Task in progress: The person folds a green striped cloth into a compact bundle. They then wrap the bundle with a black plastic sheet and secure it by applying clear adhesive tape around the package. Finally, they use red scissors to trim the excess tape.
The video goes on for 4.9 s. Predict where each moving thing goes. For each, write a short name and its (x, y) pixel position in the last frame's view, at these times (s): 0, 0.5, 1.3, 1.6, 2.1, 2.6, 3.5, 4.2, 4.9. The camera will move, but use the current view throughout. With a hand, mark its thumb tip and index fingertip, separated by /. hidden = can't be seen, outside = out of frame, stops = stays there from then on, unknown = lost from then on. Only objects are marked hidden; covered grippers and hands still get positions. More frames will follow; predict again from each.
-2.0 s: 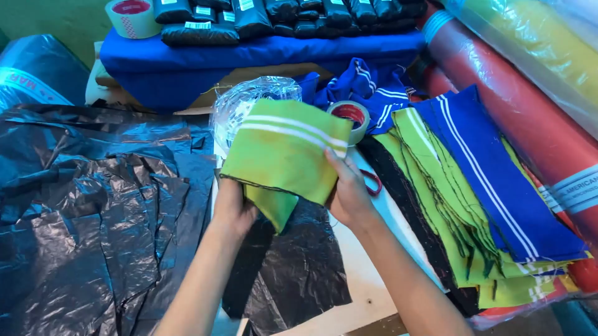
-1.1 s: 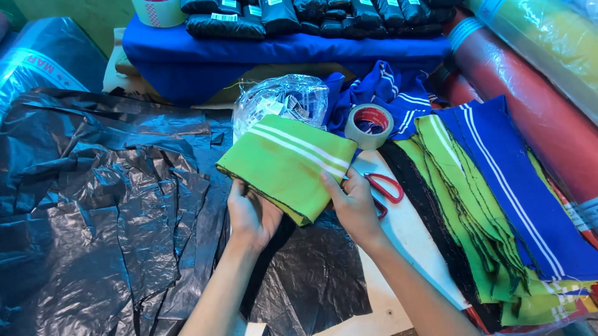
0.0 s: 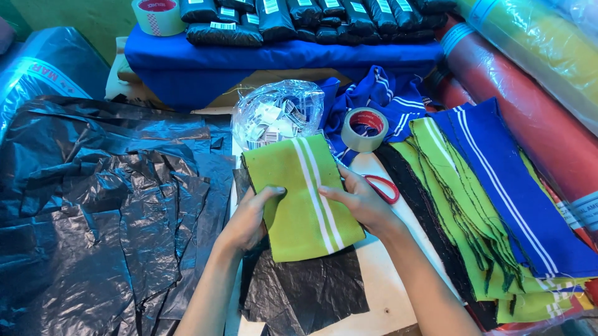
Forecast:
green cloth with white stripes: (302, 197) (306, 190) (276, 171) (271, 176) (302, 170) (317, 162) (313, 166) (307, 172) (314, 189)
left hand: (279, 191)/(278, 177) (278, 175)/(270, 156) (278, 176)/(295, 173) (270, 177)/(269, 172) (307, 210)/(250, 151) (288, 175)/(278, 163) (291, 182)/(274, 156) (284, 183)/(273, 173) (289, 199)/(285, 190)
right hand: (324, 192)/(319, 175) (335, 180)/(335, 159) (282, 254)/(291, 204) (310, 194)/(308, 192) (349, 170)/(342, 145) (354, 165)/(348, 154) (352, 178)/(351, 170) (341, 179)/(342, 172) (351, 173)/(349, 175)

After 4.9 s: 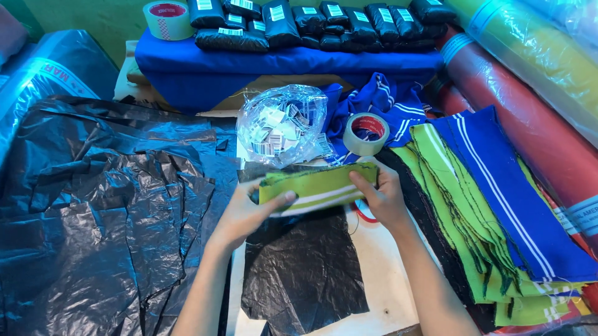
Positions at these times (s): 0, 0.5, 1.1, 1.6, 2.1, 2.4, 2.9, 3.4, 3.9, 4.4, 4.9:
green cloth with white stripes: (316, 189) (304, 198) (301, 191) (299, 193) (297, 194) (299, 196) (297, 185) (289, 186) (300, 192) (308, 204) (311, 214)
left hand: (291, 198)/(287, 190) (278, 217)/(265, 201) (270, 194)/(256, 177) (268, 197)/(257, 179) (270, 198)/(265, 183) (275, 202)/(269, 168) (280, 186)/(276, 167) (287, 183)/(282, 174) (306, 189)/(298, 174) (307, 188)/(311, 181) (319, 203)/(314, 199)
right hand: (353, 173)/(351, 175) (342, 186)/(337, 183) (335, 173)/(337, 172) (330, 178)/(333, 158) (317, 189)/(317, 170) (321, 188)/(325, 180) (322, 186)/(327, 185) (306, 190)/(308, 182) (313, 203)/(316, 171) (328, 183)/(322, 172) (339, 172)/(333, 171)

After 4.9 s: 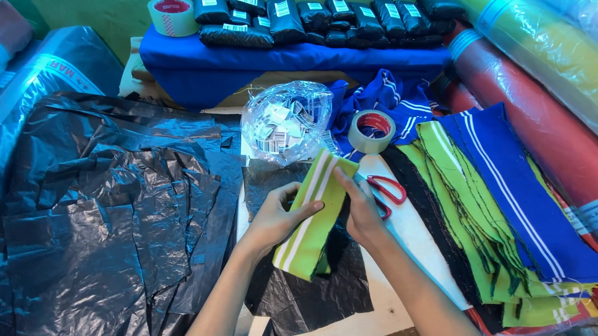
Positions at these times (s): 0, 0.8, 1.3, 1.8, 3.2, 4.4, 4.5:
green cloth with white stripes: (315, 215) (324, 199) (319, 199) (323, 207) (315, 201) (305, 210) (306, 215)
left hand: (324, 203)/(318, 200) (318, 215)/(321, 202) (313, 198)/(317, 194) (319, 203)/(322, 203) (316, 202)/(307, 172) (303, 204)/(292, 186) (305, 208)/(297, 196)
right hand: (343, 173)/(337, 172) (344, 167)/(347, 155) (324, 178)/(328, 180) (317, 186)/(321, 174) (331, 190)/(297, 182) (316, 201)/(320, 186) (315, 207)/(319, 193)

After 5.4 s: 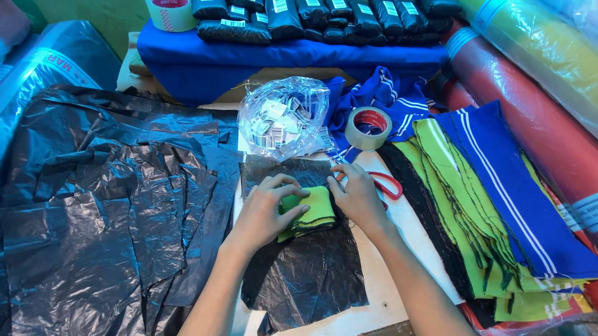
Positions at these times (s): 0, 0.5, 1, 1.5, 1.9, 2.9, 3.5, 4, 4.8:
green cloth with white stripes: (308, 210) (308, 211) (309, 211) (311, 208) (303, 208) (303, 211) (299, 198) (297, 195) (295, 194)
left hand: (303, 206)/(305, 197) (304, 208)/(306, 197) (307, 208)/(308, 195) (305, 205)/(302, 187) (297, 205)/(292, 191) (291, 201)/(287, 192) (293, 206)/(288, 193) (290, 204)/(287, 191) (301, 204)/(291, 173)
right hand: (330, 179)/(330, 172) (329, 177)/(332, 174) (319, 174)/(317, 169) (325, 176)/(320, 169) (328, 173)/(316, 169) (306, 228)/(310, 200) (305, 208)/(308, 193) (307, 230)/(315, 207) (315, 203)/(309, 194)

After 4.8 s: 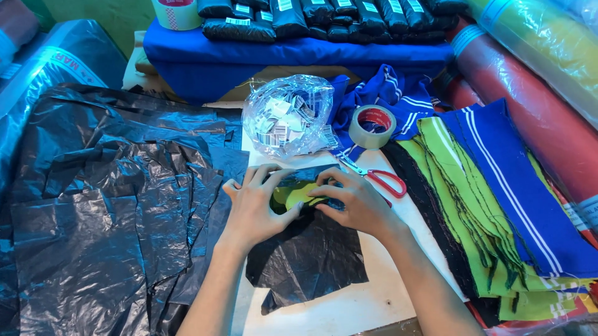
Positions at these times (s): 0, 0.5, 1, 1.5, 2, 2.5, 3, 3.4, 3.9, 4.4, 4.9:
green cloth with white stripes: (297, 195) (302, 198) (305, 204) (305, 206) (303, 206) (304, 196) (301, 189) (301, 192) (302, 198) stops
left hand: (303, 205)/(293, 173) (301, 195)/(302, 182) (305, 209)/(302, 199) (297, 211)/(306, 196) (290, 213)/(309, 190) (304, 210)/(306, 202) (310, 212)/(306, 197) (302, 215)/(311, 197) (310, 217)/(313, 199) (311, 217)/(317, 183) (310, 218)/(306, 211)
right hand: (317, 204)/(311, 195) (326, 196)/(318, 193) (328, 188)/(343, 177) (324, 185)/(331, 183) (331, 185)/(334, 180) (334, 183)/(332, 175) (332, 183)/(333, 174) (336, 179)/(334, 174) (336, 178)/(332, 174) (334, 181)/(320, 175) (320, 191)/(306, 172)

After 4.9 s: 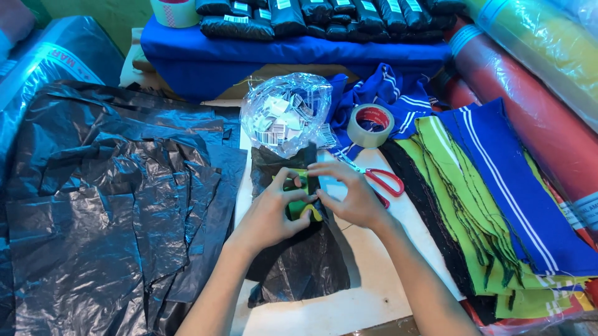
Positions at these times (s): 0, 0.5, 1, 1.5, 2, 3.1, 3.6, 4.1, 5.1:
small black plastic sheet: (301, 239) (292, 242) (291, 239) (290, 243) (292, 239) (286, 234) (290, 233) (297, 231) (298, 231)
left hand: (310, 215)/(305, 208) (311, 209)/(307, 207) (310, 216)/(307, 202) (315, 219)/(312, 201) (314, 216)/(313, 197) (267, 192)/(262, 193) (270, 189)/(268, 189) (285, 198)/(290, 185) (295, 202)/(292, 177)
right hand: (319, 188)/(305, 170) (310, 221)/(300, 174) (307, 226)/(302, 176) (310, 224)/(302, 177) (306, 228)/(302, 176) (310, 221)/(301, 177) (309, 219)/(292, 190) (312, 217)/(312, 168) (309, 213)/(308, 189)

